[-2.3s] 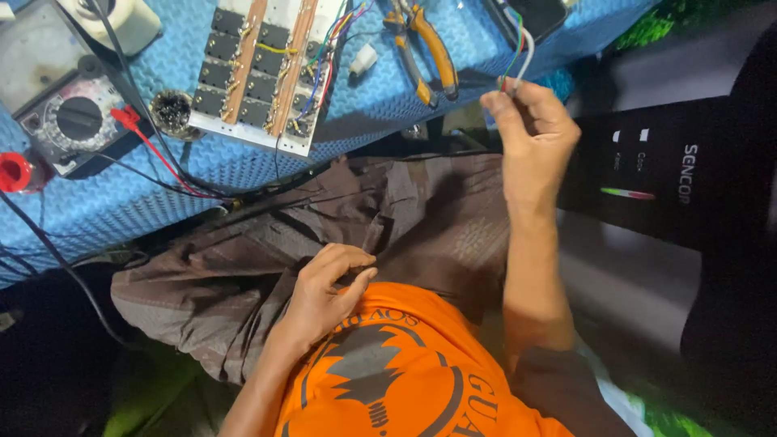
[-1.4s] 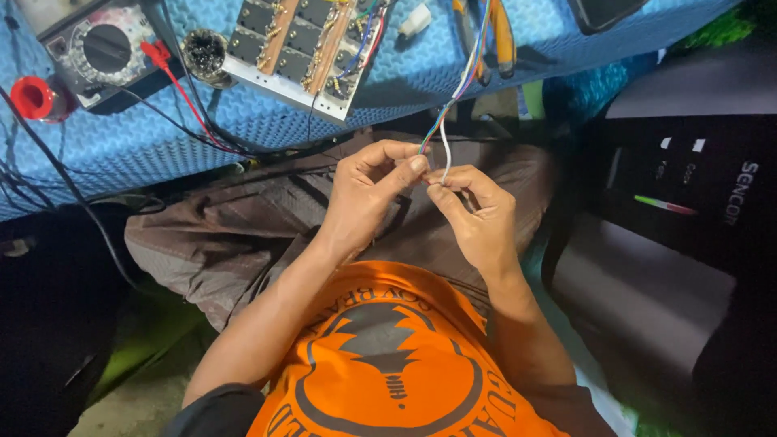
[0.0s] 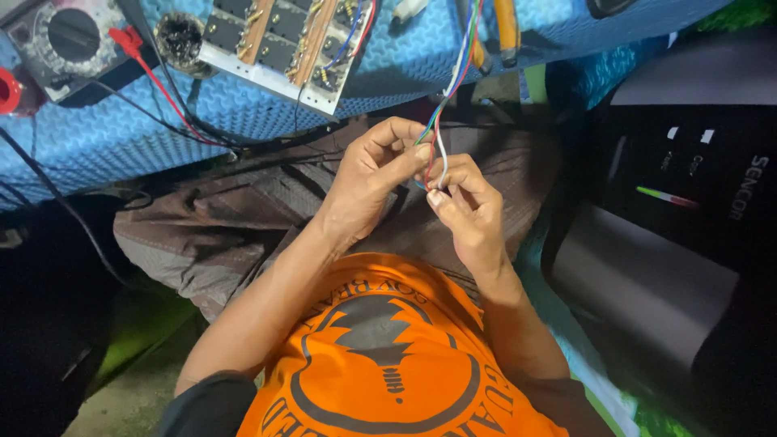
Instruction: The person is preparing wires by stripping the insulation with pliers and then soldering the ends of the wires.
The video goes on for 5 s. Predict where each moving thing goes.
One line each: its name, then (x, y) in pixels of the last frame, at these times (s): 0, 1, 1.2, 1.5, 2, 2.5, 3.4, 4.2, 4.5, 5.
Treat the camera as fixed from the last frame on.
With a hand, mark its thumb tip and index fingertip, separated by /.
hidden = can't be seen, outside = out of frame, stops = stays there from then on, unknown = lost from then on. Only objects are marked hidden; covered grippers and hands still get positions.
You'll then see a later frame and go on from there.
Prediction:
multicolored wire bundle with white connectors: (449, 92) (474, 87) (476, 83) (479, 86) (496, 73) (504, 78) (612, 134) (446, 255) (431, 251) (403, 250)
thin red wire: (433, 152) (463, 140) (458, 141) (465, 144) (468, 146) (471, 147) (607, 146) (447, 250) (425, 248) (425, 300)
left hand: (430, 152)/(431, 138) (459, 153)/(454, 111) (454, 142)/(470, 101) (451, 132)/(467, 94) (475, 125)/(493, 101) (472, 110)/(490, 110) (533, 204)/(553, 185) (405, 313)/(404, 337) (392, 308)/(393, 330) (367, 301)/(372, 322)
right hand: (427, 193)/(429, 189) (454, 170)/(460, 170) (461, 176)/(465, 166) (467, 178)/(467, 168) (471, 164)/(461, 160) (473, 161)/(463, 159) (532, 211)/(522, 191) (435, 321)/(426, 325) (435, 316)/(429, 327) (471, 296)/(464, 311)

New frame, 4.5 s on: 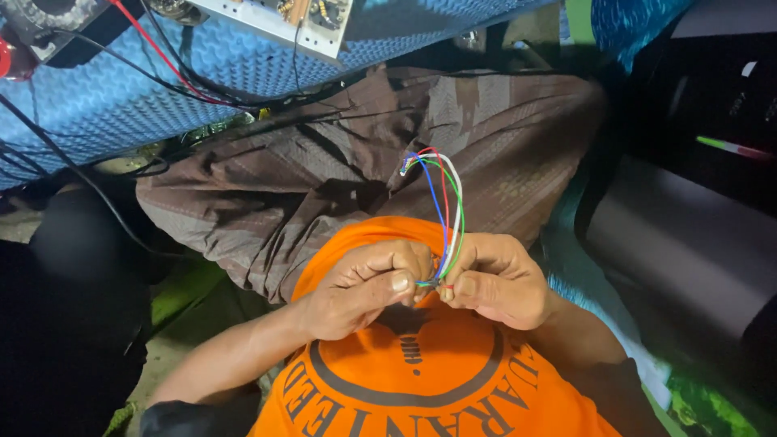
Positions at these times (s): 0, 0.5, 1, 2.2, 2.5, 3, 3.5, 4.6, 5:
multicolored wire bundle with white connectors: (452, 216) (420, 215) (411, 191) (312, 210) (359, 171) (335, 193) (291, 204) (275, 176) (265, 154)
yellow-handled pliers: outside outside outside outside outside outside outside outside (585, 64)
thin red wire: (446, 212) (445, 269) (405, 203) (339, 163) (376, 171) (379, 169) (372, 223) (382, 181) (375, 146)
left hand: (408, 278)/(410, 301) (379, 271)/(386, 293) (408, 254)/(398, 270) (308, 207)/(303, 224) (375, 233)/(353, 205) (345, 208)/(350, 206) (366, 228)/(370, 228) (325, 179)/(332, 185) (309, 150)/(315, 157)
right hand: (456, 286)/(449, 297) (496, 265)/(488, 282) (418, 255)/(418, 258) (371, 198)/(372, 190) (373, 168)/(378, 164) (415, 134)/(419, 148) (397, 200)/(375, 214) outside (617, 92)/(601, 96)

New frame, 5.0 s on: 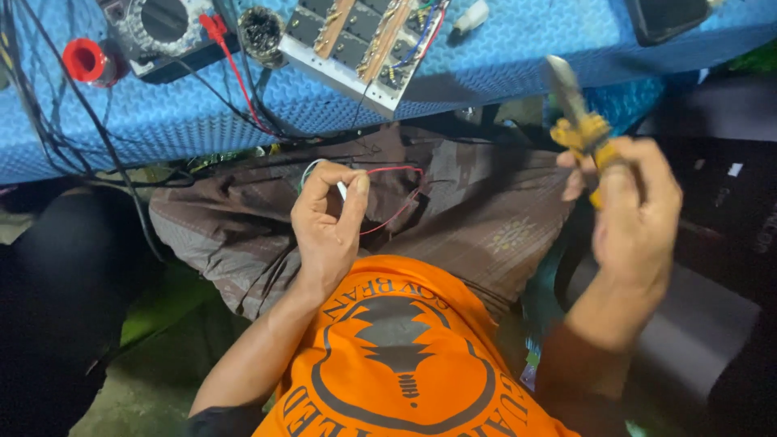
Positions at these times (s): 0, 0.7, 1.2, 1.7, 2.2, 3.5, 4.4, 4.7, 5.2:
multicolored wire bundle with white connectors: (321, 176) (348, 171) (355, 178) (347, 184) (386, 192) (374, 163) (375, 183) (363, 237) (373, 235)
yellow-handled pliers: (585, 141) (437, 228) (434, 227) (471, 230) (460, 215) (432, 224) (457, 229) (564, 156) (561, 11)
thin red wire: (415, 182) (410, 183) (414, 180) (430, 208) hidden (413, 183) (412, 239) (383, 205) (385, 221)
left hand: (359, 178)/(361, 184) (384, 191)/(382, 193) (381, 193)/(381, 195) (409, 210)/(409, 214) (408, 227)/(414, 230) (392, 197)/(386, 186) (358, 193)/(356, 179) (357, 208)/(357, 206) (371, 237)/(374, 230)
right hand: (609, 164)/(597, 166) (412, 238)/(428, 236) (408, 240)/(425, 238) (446, 231)/(449, 224) (445, 213)/(449, 226) (415, 239)/(425, 235) (435, 253)/(437, 260) (531, 164)/(533, 155) (536, 2)/outside

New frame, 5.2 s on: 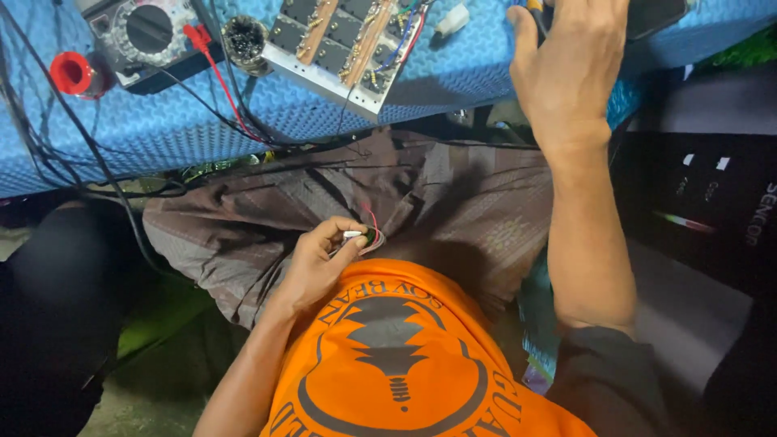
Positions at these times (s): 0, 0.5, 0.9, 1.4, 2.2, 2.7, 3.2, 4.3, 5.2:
multicolored wire bundle with white connectors: (364, 238) (366, 267) (343, 231) (362, 192) (347, 249) (298, 206) (313, 184) (351, 199) (380, 174)
yellow-handled pliers: (534, 12) (513, 34) (513, 34) (513, 34) (513, 34) (525, 66) (412, 238) (362, 251) (378, 241)
thin red wire: (375, 223) (375, 258) (395, 228) (371, 219) (238, 199) (170, 164) (205, 185) (237, 200) (278, 229)
left hand: (362, 239)/(365, 232) (358, 251)/(357, 247) (349, 213)/(356, 196) (369, 245)/(369, 191) (275, 235)/(287, 240) (196, 184)/(198, 178) (220, 176)/(246, 148) (249, 196)/(268, 175) (309, 222)/(318, 197)
right hand: (514, 5)/outside (372, 250)/(356, 239) (423, 200)/(419, 213) (376, 205)/(372, 213) (493, 35)/outside (570, 79)/(591, 85) (423, 264)/(412, 254) (364, 261)/(350, 262) (368, 258)/(368, 274)

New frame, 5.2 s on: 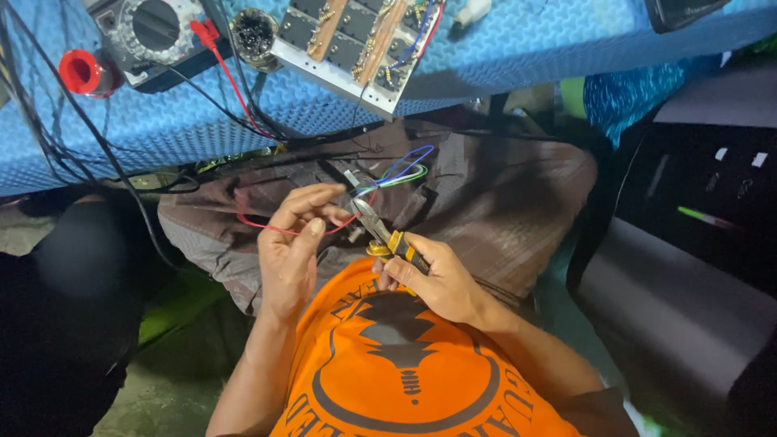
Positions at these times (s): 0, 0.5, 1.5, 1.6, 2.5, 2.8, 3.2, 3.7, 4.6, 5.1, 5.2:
multicolored wire bundle with white connectors: (395, 175) (379, 179) (373, 168) (368, 167) (359, 169) (367, 164) (384, 205) (415, 274) hidden hidden hidden
yellow-handled pliers: (393, 248) (388, 255) (384, 258) (384, 260) (380, 265) (394, 261) (442, 261) outside outside stops
thin red wire: (291, 232) (291, 245) (292, 246) (293, 245) (289, 245) (292, 245) (278, 247) (296, 273) (308, 277) (325, 308) (322, 294)
left hand: (323, 225)/(331, 198) (338, 223)/(345, 208) (323, 237)/(328, 245) (322, 242)/(328, 249) (322, 236)/(328, 245) (325, 231)/(333, 244) (323, 221)/(334, 241) (365, 257)/(368, 281) (388, 292)/(411, 305) (415, 309)/(390, 315) (415, 303)/(397, 305)
right hand: (382, 262)/(382, 276) (374, 268)/(380, 284) (390, 275)/(394, 283) (391, 276)/(398, 284) (369, 273)/(382, 281) (383, 274)/(390, 290) (438, 275)/(438, 259) (553, 1)/outside outside (368, 249)/(362, 228) (347, 317)/(324, 257)

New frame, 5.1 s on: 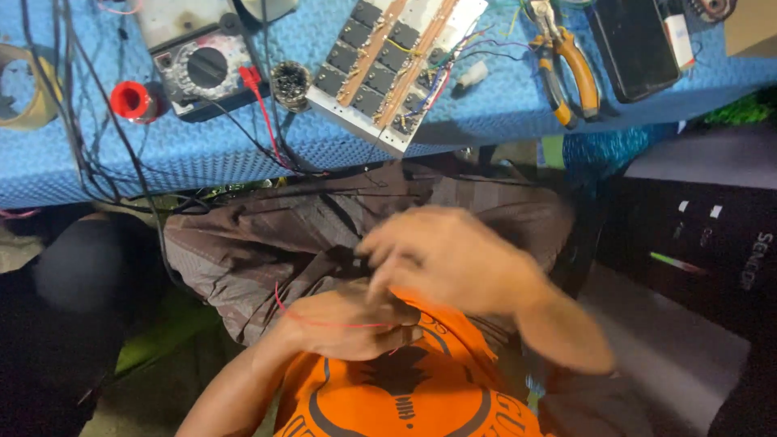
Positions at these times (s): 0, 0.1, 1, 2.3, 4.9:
thin red wire: (328, 324) (327, 309) (351, 240) (324, 236) hidden
left hand: (413, 328)/(389, 334) (413, 322)/(396, 325) (340, 234)/(364, 219) (393, 276)/(390, 283) unknown
right hand: (375, 266)/(369, 248) (351, 330)/(333, 273) (374, 255)/(364, 257) (398, 260)/(397, 270) (524, 257)/(528, 249)

